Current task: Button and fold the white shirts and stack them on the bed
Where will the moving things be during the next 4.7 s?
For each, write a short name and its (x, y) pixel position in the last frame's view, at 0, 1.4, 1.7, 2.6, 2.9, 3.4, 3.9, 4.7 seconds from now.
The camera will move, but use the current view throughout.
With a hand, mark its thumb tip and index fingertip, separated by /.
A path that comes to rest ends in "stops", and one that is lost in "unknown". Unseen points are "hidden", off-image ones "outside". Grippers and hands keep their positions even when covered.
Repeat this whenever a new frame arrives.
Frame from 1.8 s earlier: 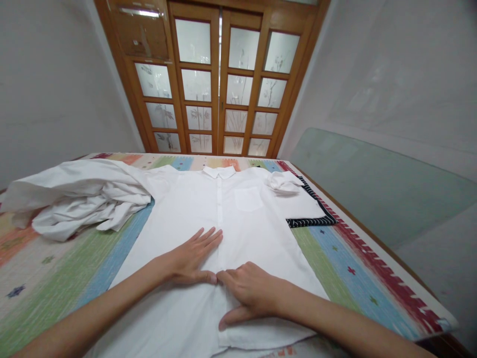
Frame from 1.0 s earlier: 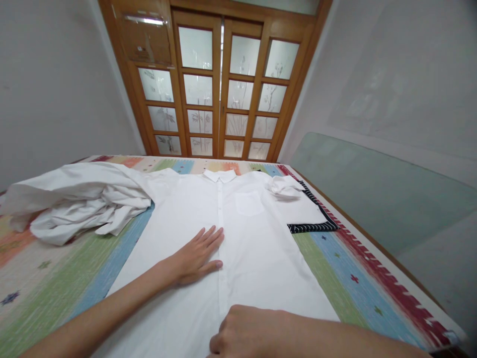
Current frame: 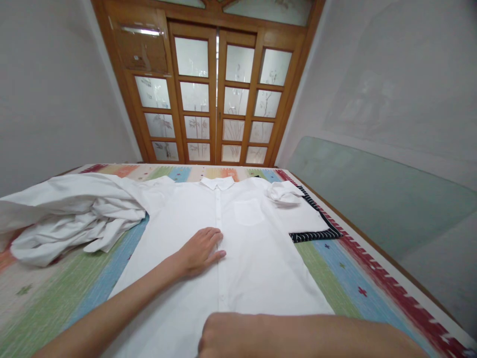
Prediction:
white button-up shirt: hidden (221, 247) (221, 247) (221, 247) (221, 247) (221, 241) (218, 237) (218, 237)
left hand: (225, 254)/(224, 239) (216, 217)/(213, 205) stops

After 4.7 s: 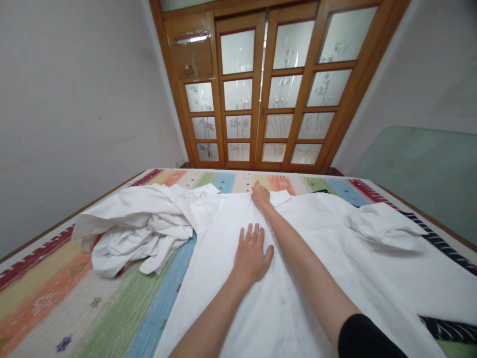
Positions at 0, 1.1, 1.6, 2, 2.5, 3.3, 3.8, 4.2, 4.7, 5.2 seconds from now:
left hand: (272, 246)/(264, 229) (272, 244)/(263, 228) (274, 245)/(266, 227) (271, 246)/(268, 233) (270, 250)/(273, 232) (270, 252)/(272, 230) (271, 244)/(268, 232) (270, 243)/(267, 232) (254, 230)/(248, 216) (250, 229)/(241, 216)
right hand: (254, 188)/(255, 185) (252, 190)/(249, 188) (252, 191)/(252, 187) (230, 209)/(233, 201) (221, 207)/(223, 198) (227, 205)/(244, 196) (234, 211)/(238, 201) (253, 221)/(247, 215) (278, 224)/(277, 214) (279, 231)/(279, 217)

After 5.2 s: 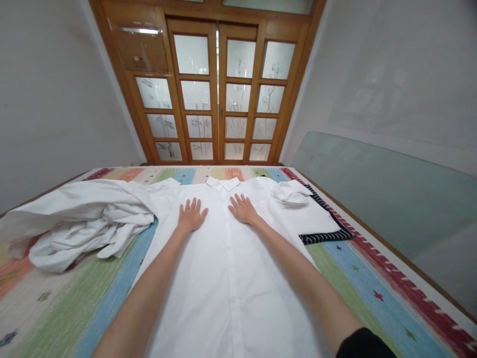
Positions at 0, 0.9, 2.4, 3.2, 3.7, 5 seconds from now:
left hand: (206, 210)/(199, 202) (207, 238)/(206, 222) (238, 234)/(239, 221) (238, 234)/(239, 221) (237, 233)/(237, 220) (223, 216)/(215, 202)
right hand: (229, 207)/(230, 199) (246, 307)/(231, 265) (285, 201)/(291, 199) unknown

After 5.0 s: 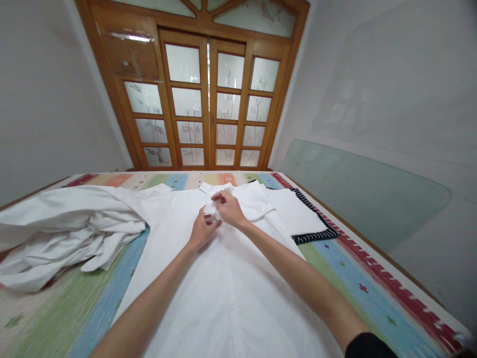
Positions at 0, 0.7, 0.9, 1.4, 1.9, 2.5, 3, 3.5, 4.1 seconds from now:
white button-up shirt: (228, 266) (228, 265) (227, 265) (227, 265) (226, 258) (227, 254) (227, 254) (227, 256) (226, 261)
left hand: (219, 220)/(210, 206) (180, 203)/(182, 208) (174, 208)/(173, 210) (163, 211)/(152, 204) (165, 215)/(166, 208) (164, 214)/(172, 209) (169, 215)/(177, 210) (196, 220)/(196, 209) (193, 220)/(196, 210)
right hand: (219, 206)/(212, 203) (241, 224)/(234, 219) (254, 216)/(250, 213) (256, 216)/(255, 213) (245, 194)/(241, 193) (243, 192)/(242, 192) (245, 191)/(242, 189) (216, 213)/(216, 203) (253, 218)/(249, 208)

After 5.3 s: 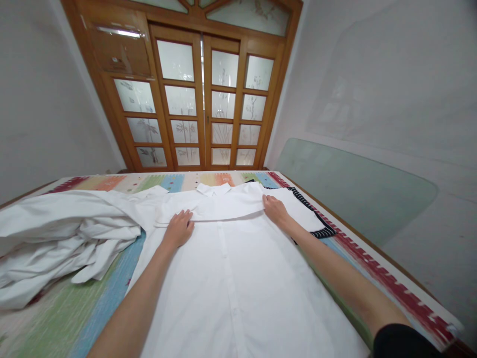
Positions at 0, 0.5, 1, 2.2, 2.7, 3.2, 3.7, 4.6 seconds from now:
white button-up shirt: (227, 266) (227, 267) (227, 267) (227, 262) (226, 259) (225, 256) (225, 254) (227, 262)
right hand: (268, 204)/(262, 200) (264, 210)/(259, 195) (260, 195)/(261, 200) unknown

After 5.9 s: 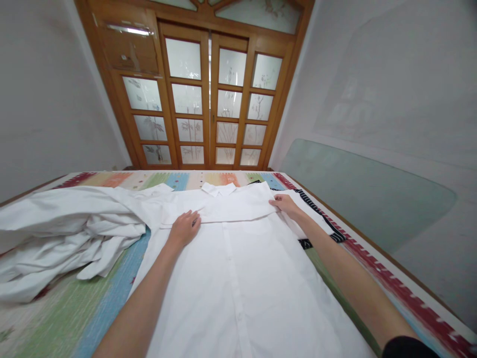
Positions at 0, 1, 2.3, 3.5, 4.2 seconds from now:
left hand: (199, 219)/(200, 217) (201, 221)/(201, 217) (198, 220)/(194, 212) (159, 206)/(151, 184) (186, 223)/(197, 216)
right hand: (268, 202)/(271, 203) (214, 215)/(216, 206) (206, 217)/(209, 206) (203, 219)/(199, 210) (185, 198)/(186, 196)

